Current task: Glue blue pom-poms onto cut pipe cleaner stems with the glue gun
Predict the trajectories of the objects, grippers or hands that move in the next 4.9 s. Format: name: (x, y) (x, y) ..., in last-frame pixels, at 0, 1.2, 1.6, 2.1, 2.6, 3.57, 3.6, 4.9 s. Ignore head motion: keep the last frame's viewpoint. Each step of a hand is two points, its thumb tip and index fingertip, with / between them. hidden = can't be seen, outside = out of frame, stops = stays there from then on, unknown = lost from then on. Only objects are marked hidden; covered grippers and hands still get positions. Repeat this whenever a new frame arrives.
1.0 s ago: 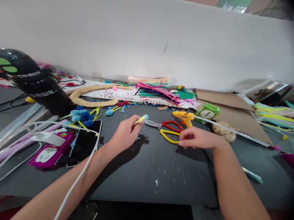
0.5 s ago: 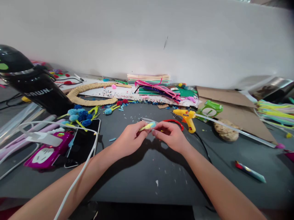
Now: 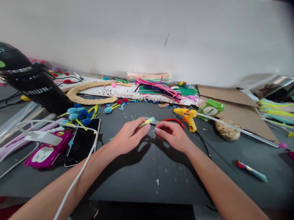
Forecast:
right hand: (155, 131)/(156, 133) (153, 128)/(154, 129) (159, 126)/(157, 128) (159, 127)/(159, 129) (158, 127)/(158, 128) (157, 128)/(158, 130) (157, 128)/(157, 130) (162, 127)/(162, 127)

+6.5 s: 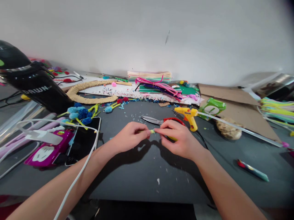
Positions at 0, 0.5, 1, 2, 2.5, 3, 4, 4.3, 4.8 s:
yellow-green pipe cleaner stem with light blue pom-pom: (153, 131) (147, 120) (141, 115) (143, 115) (144, 115) (144, 116) (143, 114) stops
yellow hot glue gun: (188, 113) (188, 113) (187, 113) (171, 124) (171, 124) (172, 124) (175, 121) (184, 113) (193, 114)
left hand: (152, 132)/(148, 140) (145, 123)/(144, 129) (141, 117)/(139, 124) (142, 119)/(140, 125) (143, 120)/(141, 126) (143, 119)/(141, 125) (142, 118)/(140, 124) (141, 117)/(140, 123) (140, 116)/(139, 122)
right hand: (163, 137)/(153, 133) (170, 120)/(176, 131) (190, 126)/(202, 129) (161, 128)/(162, 131) (163, 130)/(165, 134) (164, 131)/(167, 135) (167, 127)/(166, 129) (175, 117)/(175, 116) (185, 120)/(192, 122)

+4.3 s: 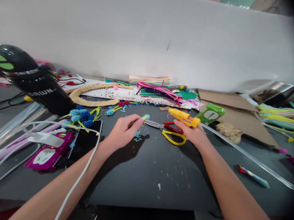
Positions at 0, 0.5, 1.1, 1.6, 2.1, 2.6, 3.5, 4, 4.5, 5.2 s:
yellow-green pipe cleaner stem with light blue pom-pom: (145, 118) (144, 117) (144, 117) (142, 116) (142, 116) (142, 115) (146, 118) (148, 119) (150, 122) (150, 122)
yellow hot glue gun: (185, 118) (193, 118) stops
left hand: (143, 121)/(142, 127) (142, 120)/(141, 125) (142, 120)/(140, 126) (141, 118)/(140, 124) (141, 119)/(140, 125) (142, 118)/(139, 125) (146, 120)/(141, 130) (149, 122)/(146, 130) (151, 125)/(148, 133) (151, 126)/(145, 135)
right hand: (176, 122)/(175, 120) (185, 124)/(192, 126) (193, 143)/(205, 146) (137, 141)/(135, 135) (139, 135)/(137, 136) (150, 127)/(152, 130) (148, 133)/(147, 134) (150, 130)/(150, 128) (153, 131)/(150, 130) (151, 130)/(152, 132)

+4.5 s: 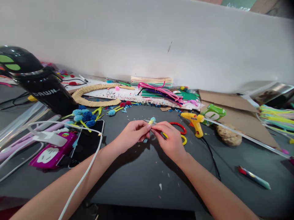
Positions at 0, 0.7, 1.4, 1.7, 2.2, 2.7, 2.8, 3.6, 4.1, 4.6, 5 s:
yellow-green pipe cleaner stem with light blue pom-pom: (151, 122) (152, 122) (151, 121) (153, 122) (154, 125) (154, 125) (154, 125) (154, 126) (152, 126) (153, 130) (153, 129)
right hand: (155, 131)/(152, 130) (152, 130)/(153, 132) (158, 128)/(157, 129) (159, 125)/(160, 127) (159, 125)/(159, 129) (160, 124)/(161, 128) (160, 124)/(161, 128) (159, 125)/(160, 127) (160, 132)/(156, 122) (158, 135)/(155, 129) (156, 137)/(155, 125)

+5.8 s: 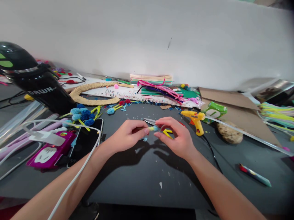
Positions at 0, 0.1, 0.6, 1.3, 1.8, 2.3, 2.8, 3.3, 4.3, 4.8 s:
left hand: (149, 130)/(147, 136) (149, 130)/(147, 136) (150, 131)/(147, 137) (150, 131)/(148, 137) (150, 132)/(148, 137) (148, 131)/(149, 133) (146, 127)/(148, 129) (149, 128)/(151, 129) (152, 133)/(155, 135) (148, 133)/(153, 134)
right hand: (158, 134)/(156, 124) (159, 133)/(156, 123) (157, 133)/(154, 129) (157, 128)/(155, 128) (155, 131)/(154, 129) (157, 135)/(153, 126) (164, 125)/(160, 123) (160, 133)/(158, 120) (159, 137)/(154, 131) (158, 136)/(153, 135)

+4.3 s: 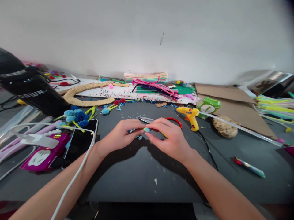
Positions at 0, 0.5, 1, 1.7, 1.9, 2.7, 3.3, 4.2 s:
left hand: (145, 131)/(148, 133) (141, 131)/(147, 132) (139, 128)/(144, 127) (140, 129)/(144, 129) (140, 130)/(143, 131) (141, 131)/(144, 133) (141, 130)/(142, 132) (141, 128)/(138, 133)
right hand: (150, 134)/(146, 129) (151, 134)/(145, 132) (148, 135)/(146, 123) (148, 136)/(145, 123) (149, 134)/(146, 124) (149, 134)/(144, 128) (148, 135)/(145, 125) (154, 126)/(151, 123)

